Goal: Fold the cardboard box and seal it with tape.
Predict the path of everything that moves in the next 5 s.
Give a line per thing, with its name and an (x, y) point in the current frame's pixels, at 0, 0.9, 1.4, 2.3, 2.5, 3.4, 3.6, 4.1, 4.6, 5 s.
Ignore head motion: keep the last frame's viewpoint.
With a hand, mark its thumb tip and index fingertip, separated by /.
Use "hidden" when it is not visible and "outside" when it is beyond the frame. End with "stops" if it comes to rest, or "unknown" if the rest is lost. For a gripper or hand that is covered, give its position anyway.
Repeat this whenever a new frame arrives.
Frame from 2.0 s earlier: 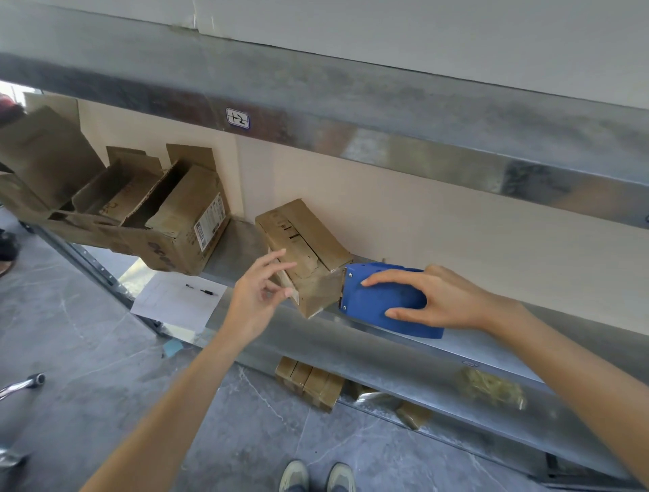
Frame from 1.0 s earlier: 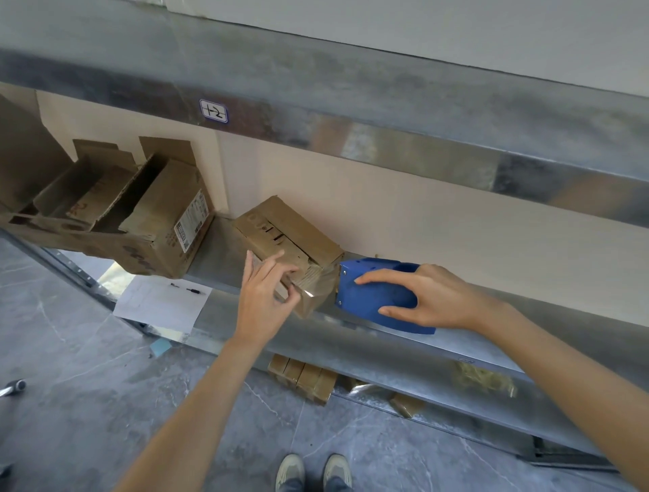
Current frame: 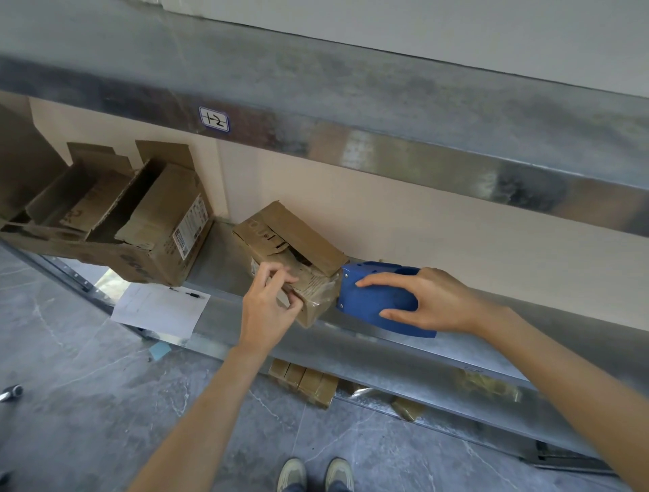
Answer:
small cardboard box: (293, 260) (295, 259) (294, 259) (279, 260) (277, 260) (284, 260) stops
blue tape dispenser: (386, 298) (393, 298) (392, 298) (354, 306) (352, 303) (392, 273) (410, 266) (379, 266) (357, 262) (369, 270)
left hand: (291, 297)/(294, 284) (314, 308)/(320, 232) (316, 307)/(320, 236) (288, 309)/(301, 260) (295, 302)/(301, 259) stops
right hand: (380, 306)/(358, 278) (388, 306)/(364, 277) (386, 307)/(363, 278) (349, 320)/(322, 287) (347, 323)/(320, 284) (391, 289)/(365, 263) (405, 279)/(379, 252) (366, 276)/(343, 247) (339, 276)/(323, 246) (367, 278)/(358, 249)

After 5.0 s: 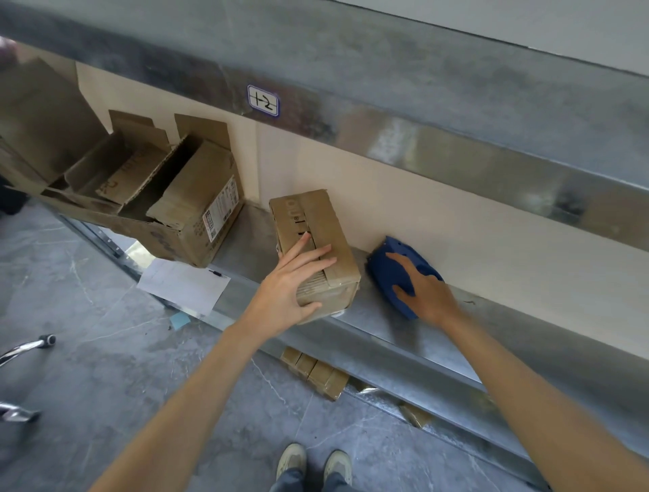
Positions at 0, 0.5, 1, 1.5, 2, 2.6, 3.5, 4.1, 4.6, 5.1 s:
left hand: (322, 300)/(331, 254) (322, 303)/(324, 250) (325, 309)/(300, 249) (322, 304)/(298, 247) (314, 291)/(296, 246) (290, 283)/(294, 245) (284, 284)/(296, 249) (314, 289)/(295, 246) (312, 304)/(297, 244) (321, 274)/(310, 227)
right hand: (397, 284)/(391, 252) (394, 283)/(407, 239) (349, 299)/(354, 251) (341, 303)/(344, 233) (340, 288)/(336, 255) (347, 271)/(337, 253) (357, 265)/(339, 255) (333, 287)/(335, 253) (346, 290)/(337, 254) (355, 275)/(356, 246)

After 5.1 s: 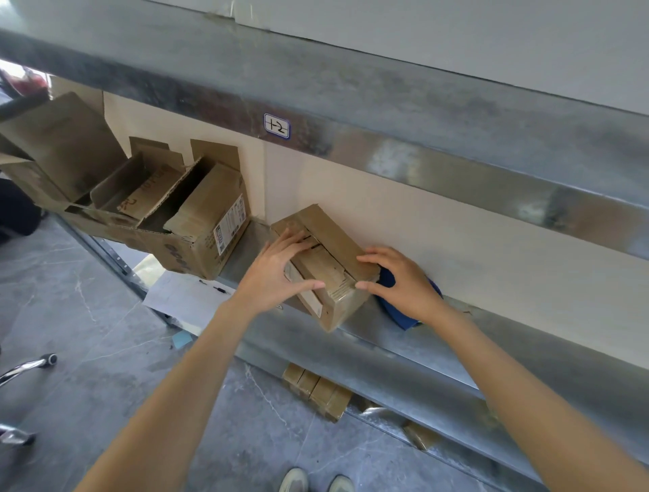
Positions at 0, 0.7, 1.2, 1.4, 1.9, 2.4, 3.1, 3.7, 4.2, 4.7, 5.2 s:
small cardboard box: (324, 266) (313, 280) (310, 278) (309, 277) (310, 278) (311, 276) (312, 275) (311, 274) (300, 270) (308, 272) (321, 273)
left hand: (324, 282)/(314, 239) (313, 263)/(295, 230) (306, 261)/(295, 235) (310, 271)/(294, 232) (309, 284)/(292, 233) (308, 294)/(299, 238) (311, 293)/(297, 234) (300, 289)/(295, 243) (299, 289)/(276, 247) (315, 321)/(296, 265) (326, 305)/(308, 264)
right hand: (356, 283)/(356, 257) (341, 265)/(344, 237) (330, 258)/(342, 238) (321, 269)/(342, 238) (312, 288)/(334, 241) (320, 296)/(331, 244) (324, 266)/(332, 243) (339, 262)/(341, 239) (330, 259)/(341, 240) (314, 277)/(328, 242) (336, 300)/(339, 263)

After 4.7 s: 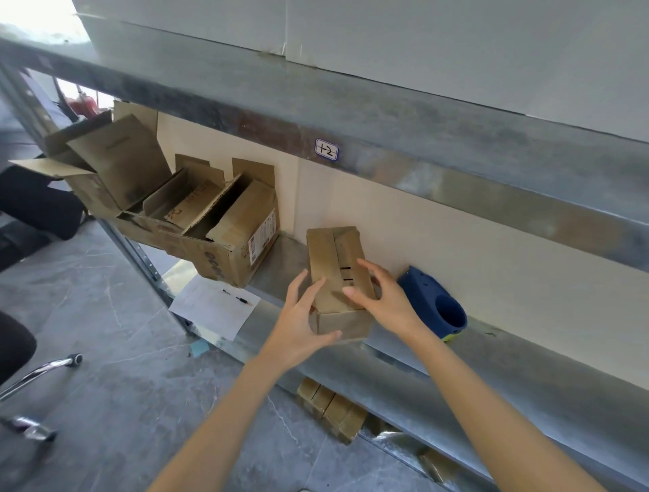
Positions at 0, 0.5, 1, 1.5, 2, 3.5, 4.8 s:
small cardboard box: (340, 283) (352, 285) (355, 287) (355, 287) (355, 287) (355, 287) (346, 283)
blue tape dispenser: (433, 303) (433, 303) (424, 305) (425, 306) (442, 293) (417, 332) (414, 346)
left hand: (343, 331)/(326, 276) (354, 316)/(337, 276) (331, 307)/(312, 275) (332, 314)/(310, 286) (328, 294)/(315, 263) (328, 302)/(337, 301) (328, 314)/(339, 300)
right hand: (344, 289)/(357, 256) (363, 312)/(366, 276) (418, 313)/(423, 285) (421, 317)/(419, 276) (433, 290)/(427, 260) (404, 344)/(381, 308) (405, 356)/(385, 321)

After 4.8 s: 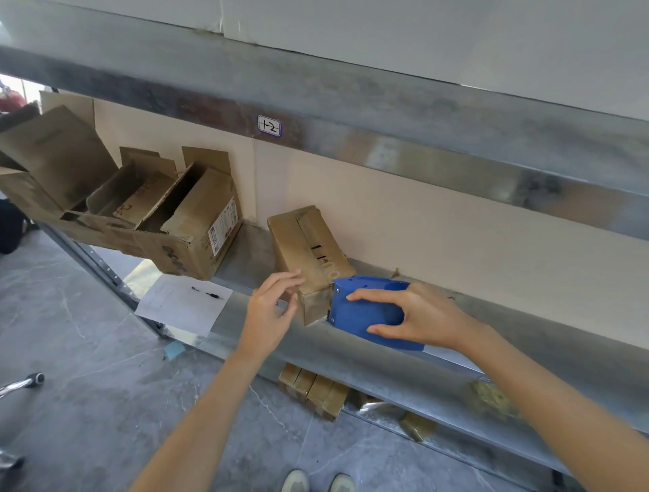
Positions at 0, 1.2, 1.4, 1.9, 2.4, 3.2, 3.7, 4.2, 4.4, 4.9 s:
small cardboard box: (309, 262) (307, 262) (307, 261) (302, 259) (290, 256) stops
blue tape dispenser: (375, 312) (365, 303) (368, 305) (355, 307) (322, 284) (379, 262) (391, 264) (363, 260) (364, 262) (367, 267)
left hand: (294, 295)/(304, 279) (295, 287)/(302, 276) (297, 289)/(305, 273) (306, 302)/(301, 270) (286, 297)/(282, 256) (294, 295)/(283, 253) stops
right hand: (369, 323)/(347, 293) (368, 321)/(347, 290) (369, 319)/(349, 287) (359, 317)/(337, 285) (334, 301)/(310, 273) (381, 289)/(357, 265) (384, 283)/(360, 259) (348, 280)/(330, 254) (350, 285)/(336, 260) (365, 282)/(359, 252)

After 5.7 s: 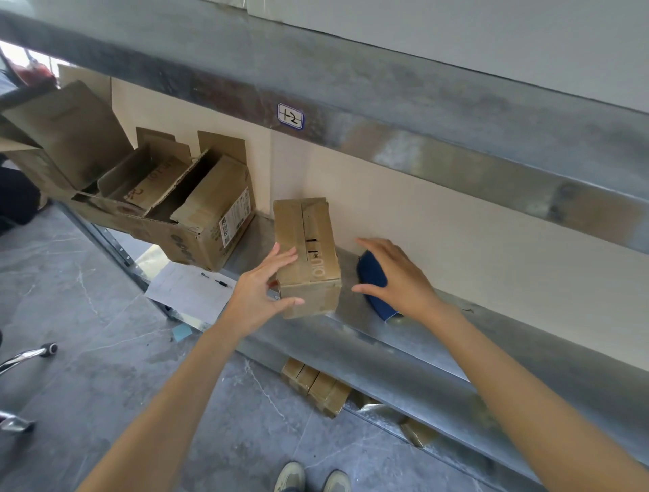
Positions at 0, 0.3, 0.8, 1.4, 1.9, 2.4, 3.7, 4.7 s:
left hand: (304, 302)/(297, 253) (305, 292)/(297, 252) (301, 279)/(293, 246) (285, 277)/(274, 237) (279, 277)/(280, 248) (278, 275)/(277, 248) (301, 287)/(280, 245) (290, 287)/(274, 243)
right hand: (354, 286)/(357, 237) (322, 293)/(319, 257) (314, 278)/(320, 261) (321, 271)/(331, 252) (336, 271)/(332, 248) (336, 269)/(331, 247) (318, 281)/(321, 255) (323, 286)/(320, 257)

